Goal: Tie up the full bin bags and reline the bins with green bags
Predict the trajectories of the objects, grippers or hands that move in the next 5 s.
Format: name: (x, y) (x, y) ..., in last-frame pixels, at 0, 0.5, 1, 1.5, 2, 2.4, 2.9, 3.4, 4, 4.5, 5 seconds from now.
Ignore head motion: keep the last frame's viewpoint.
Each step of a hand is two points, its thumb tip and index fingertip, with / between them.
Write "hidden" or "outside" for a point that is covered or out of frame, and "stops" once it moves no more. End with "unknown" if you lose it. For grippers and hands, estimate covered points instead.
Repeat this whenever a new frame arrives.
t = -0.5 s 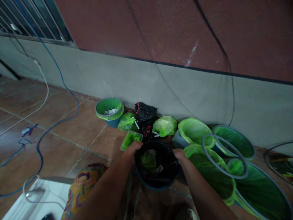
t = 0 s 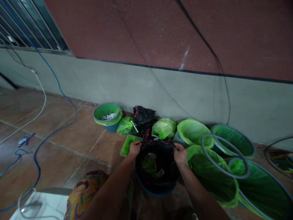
black bin bag with red drawstring: (157, 164) (157, 166) (157, 170) (158, 166) (160, 167) (155, 168) (160, 175) (159, 175) (162, 174) stops
right hand: (174, 148)/(173, 145) (175, 155)/(174, 153) (182, 165)/(183, 160) (148, 193)/(145, 189) (153, 180)/(150, 183) (159, 150)/(159, 150) (163, 146)/(161, 148) (161, 165)/(154, 157) (166, 145)/(165, 153) (185, 161)/(181, 156) (172, 160)/(172, 166)

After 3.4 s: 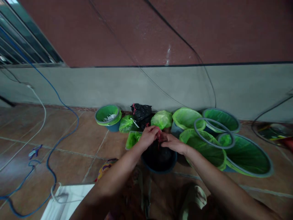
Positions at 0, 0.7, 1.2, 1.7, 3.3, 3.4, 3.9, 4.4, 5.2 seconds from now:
left hand: (159, 130)/(162, 134) (165, 143)/(167, 144) (155, 135)/(159, 139) (161, 133)/(161, 139) (164, 145)/(166, 144) (163, 144)/(166, 144) (162, 141)/(164, 144) (159, 142)/(160, 145) (166, 144)/(166, 144)
right hand: (160, 146)/(153, 141) (162, 130)/(163, 137) (180, 142)/(177, 139) (169, 142)/(170, 147) unknown

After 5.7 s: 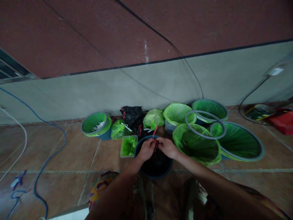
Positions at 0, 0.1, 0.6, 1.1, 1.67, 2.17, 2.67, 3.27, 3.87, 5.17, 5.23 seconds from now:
left hand: (155, 142)/(157, 146) (154, 142)/(156, 145) (152, 143)/(154, 142) (154, 147)/(155, 140) (154, 145)/(157, 148) (155, 147)/(157, 149) (155, 148)/(154, 151) (150, 148)/(153, 150) (145, 151)/(147, 150) (152, 161)/(154, 158) (152, 160)/(154, 157)
right hand: (159, 146)/(154, 146) (159, 145)/(154, 144) (155, 146)/(154, 146) (158, 146)/(153, 146) (159, 145)/(156, 147) (159, 145)/(156, 145) (156, 149)/(154, 147) (157, 151)/(154, 150) (161, 150)/(158, 151) (155, 159)/(152, 156) (155, 156)/(152, 157)

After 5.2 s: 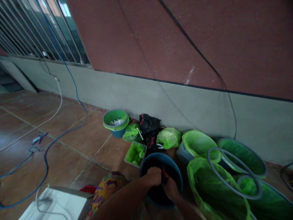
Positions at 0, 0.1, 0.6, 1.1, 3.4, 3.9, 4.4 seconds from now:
black bin bag with red drawstring: (160, 186) (161, 186) (163, 174) (139, 121) (143, 123) stops
tied light green bag with white drawstring: (168, 138) (168, 138) (168, 138) (168, 138) (144, 115) stops
left hand: (159, 183)/(161, 179) (160, 181)/(161, 178) (165, 153)/(166, 151) (131, 125)/(127, 120) (140, 123)/(140, 115) (127, 149)/(123, 144) (128, 156)/(124, 151)
right hand: (161, 181)/(158, 175) (163, 178)/(159, 177) (170, 155)/(166, 154) unknown

